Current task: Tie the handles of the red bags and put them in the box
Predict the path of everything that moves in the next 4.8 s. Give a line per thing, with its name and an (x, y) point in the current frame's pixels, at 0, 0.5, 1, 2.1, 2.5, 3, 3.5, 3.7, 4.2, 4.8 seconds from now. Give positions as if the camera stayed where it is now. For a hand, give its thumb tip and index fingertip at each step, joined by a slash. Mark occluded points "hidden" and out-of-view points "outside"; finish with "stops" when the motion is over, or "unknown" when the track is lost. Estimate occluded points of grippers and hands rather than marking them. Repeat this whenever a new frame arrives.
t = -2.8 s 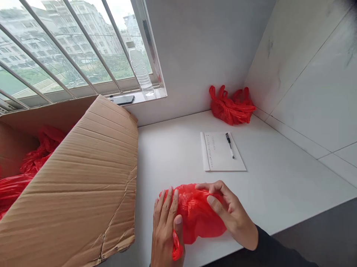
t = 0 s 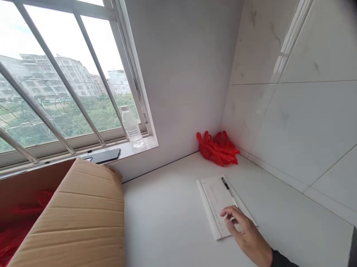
red plastic bag: (212, 152) (212, 150) (210, 169) (199, 221) (198, 225) (199, 227) (200, 224) stops
right hand: (227, 217)/(222, 218) (212, 160)/(213, 156) (225, 170)/(216, 164) (216, 207)/(212, 205) (215, 218)/(210, 202) (214, 226)/(209, 213) (215, 223)/(210, 208) (214, 232)/(208, 209) (215, 229)/(208, 209) (215, 234)/(209, 220)

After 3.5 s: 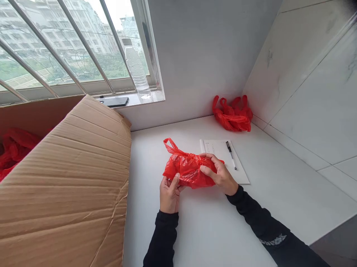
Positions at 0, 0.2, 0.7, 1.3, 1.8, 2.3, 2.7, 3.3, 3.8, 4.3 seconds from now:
red plastic bag: (190, 170) (189, 169) (188, 169) (189, 169) (187, 174) (198, 169) (200, 179) (194, 172) stops
left hand: (179, 173)/(177, 169) (180, 172)/(177, 164) (187, 177)/(178, 164) (179, 172)/(180, 163) (185, 179)/(174, 163) (180, 172)/(182, 167) (184, 174)/(189, 170) (190, 180)/(180, 166) (177, 174)/(176, 161) (182, 175)/(177, 163)
right hand: (201, 167)/(200, 157) (199, 173)/(198, 158) (200, 171)/(198, 157) (199, 175)/(197, 165) (201, 169)/(198, 170) (206, 166)/(203, 164) (207, 168)/(202, 170) (203, 173)/(198, 160) (203, 170)/(199, 161) (202, 169)/(198, 162)

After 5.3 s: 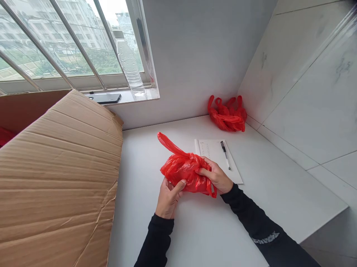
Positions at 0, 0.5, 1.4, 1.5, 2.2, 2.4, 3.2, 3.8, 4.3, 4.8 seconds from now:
left hand: (185, 179)/(180, 168) (186, 180)/(181, 170) (178, 174)/(179, 171) (176, 173)/(178, 171) (173, 175)/(174, 171) (173, 175)/(171, 170) (166, 174)/(168, 172) (175, 176)/(173, 173) (173, 174)/(172, 173) (175, 176)/(169, 174)
right hand: (197, 169)/(193, 160) (192, 172)/(192, 162) (193, 171)/(191, 162) (193, 171)/(191, 162) (194, 171)/(190, 166) (194, 171)/(190, 166) (194, 170)/(191, 167) (197, 167)/(191, 169) (197, 167)/(190, 169) (195, 169)/(192, 173)

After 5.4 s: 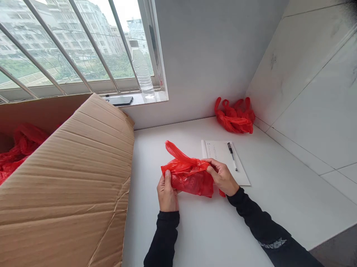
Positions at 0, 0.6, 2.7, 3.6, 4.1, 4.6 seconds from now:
red plastic bag: (190, 177) (185, 178) (186, 212) (193, 228) (195, 229) (195, 225)
left hand: (171, 169)/(174, 170) (170, 175)/(164, 164) (179, 213)/(161, 204) (172, 223)/(172, 219) (166, 236)/(166, 219) (168, 224)/(171, 222)
right hand: (205, 166)/(199, 163) (201, 170)/(194, 167) (209, 217)/(206, 222) (219, 210)/(216, 212) (222, 208)/(226, 219) (211, 192)/(211, 194)

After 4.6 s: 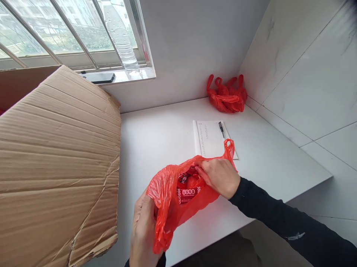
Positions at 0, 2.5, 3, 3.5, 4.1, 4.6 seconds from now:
red plastic bag: (182, 193) (190, 197) (196, 192) (219, 202) (215, 240) outside
left hand: (153, 192)/(158, 191) (144, 195)/(151, 189) unknown
right hand: (198, 166)/(199, 169) (232, 170)/(227, 158) (252, 154)/(246, 154) (258, 132)/(250, 124) unknown

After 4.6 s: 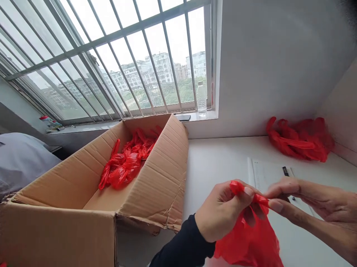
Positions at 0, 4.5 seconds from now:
right hand: (267, 202)/(265, 195) (276, 128)/(271, 129)

